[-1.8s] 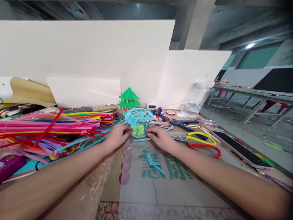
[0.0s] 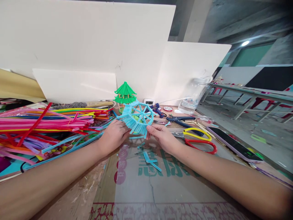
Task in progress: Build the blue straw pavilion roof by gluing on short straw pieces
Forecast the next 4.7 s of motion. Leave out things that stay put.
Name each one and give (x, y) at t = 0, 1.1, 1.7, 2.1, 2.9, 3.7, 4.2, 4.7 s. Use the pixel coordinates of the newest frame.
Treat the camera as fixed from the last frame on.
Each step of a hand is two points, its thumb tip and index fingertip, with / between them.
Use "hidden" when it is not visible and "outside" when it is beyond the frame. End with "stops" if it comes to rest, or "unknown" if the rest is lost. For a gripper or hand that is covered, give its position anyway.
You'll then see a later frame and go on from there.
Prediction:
dark blue hot glue gun: (157, 109) (157, 109) (157, 109) (157, 109) (156, 107) (169, 112) (165, 120) (162, 121)
left hand: (132, 132)/(129, 134) (128, 126)/(125, 131) (128, 127)/(126, 130) (128, 127)/(126, 129) (129, 129)/(125, 128) stops
right hand: (146, 126)/(148, 137) (155, 133)/(154, 134) (171, 122)/(171, 124) (169, 125)/(167, 123) (155, 112)/(157, 111) (164, 119)/(162, 119) (159, 126)/(157, 125) (157, 126)/(154, 124)

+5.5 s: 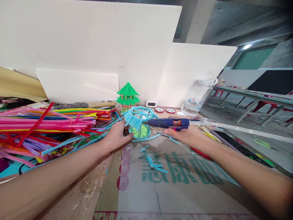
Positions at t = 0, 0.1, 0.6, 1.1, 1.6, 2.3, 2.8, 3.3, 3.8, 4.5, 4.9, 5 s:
right hand: (163, 128)/(159, 127) (162, 129)/(159, 127) (162, 128)/(159, 125) (161, 130)/(160, 127) (162, 127)/(161, 125) (161, 130)/(158, 126) (163, 127)/(161, 127) (165, 125)/(164, 129) (166, 125)/(169, 133) (163, 128)/(160, 126) stops

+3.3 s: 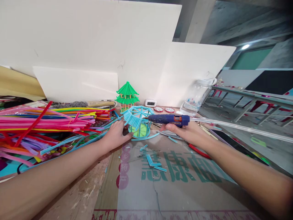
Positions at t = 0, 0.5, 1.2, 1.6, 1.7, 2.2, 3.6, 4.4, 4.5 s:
dark blue hot glue gun: (170, 120) (170, 120) (169, 122) (168, 124) (168, 123) (169, 121) (181, 102) (158, 108) (158, 110)
right hand: (164, 124)/(163, 128) (165, 124)/(168, 132) (162, 127)/(159, 125) (161, 128)/(158, 126) (161, 129)/(159, 126) (162, 126)/(159, 122) (175, 106)/(170, 116) (157, 115)/(159, 113) (160, 115)/(161, 111)

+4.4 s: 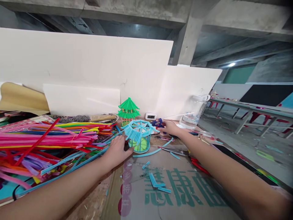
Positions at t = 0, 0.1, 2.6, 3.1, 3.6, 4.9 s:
short blue straw piece: (164, 190) (164, 190) (164, 190) (164, 190) (164, 190) (161, 152)
right hand: (158, 129)/(160, 127) (160, 130)/(161, 125) (158, 163)/(164, 169) unknown

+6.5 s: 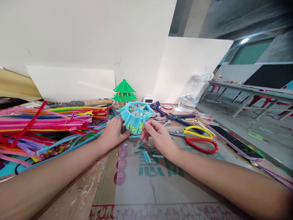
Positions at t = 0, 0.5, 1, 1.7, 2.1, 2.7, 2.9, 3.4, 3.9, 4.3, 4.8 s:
right hand: (143, 123)/(144, 130) (140, 125)/(142, 132) (141, 125)/(142, 131) (141, 123)/(142, 134) (143, 128)/(144, 116) (138, 129)/(139, 118) (144, 122)/(142, 115) (147, 119)/(140, 117) (148, 116)/(143, 110) (144, 120)/(141, 117) (166, 163)/(162, 153)

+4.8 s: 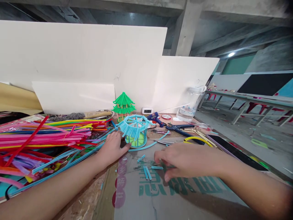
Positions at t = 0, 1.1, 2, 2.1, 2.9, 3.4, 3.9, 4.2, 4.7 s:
dark blue hot glue gun: (155, 117) (154, 114) (166, 138) (164, 138) (162, 139) (163, 139) (163, 138) stops
right hand: (167, 179)/(163, 168) (154, 120)/(156, 121) (158, 142)/(160, 145) (158, 142)/(159, 146) (155, 143)/(151, 135) (155, 142)/(152, 135) (155, 141)/(153, 135) (156, 140)/(153, 137) (157, 139)/(154, 134)

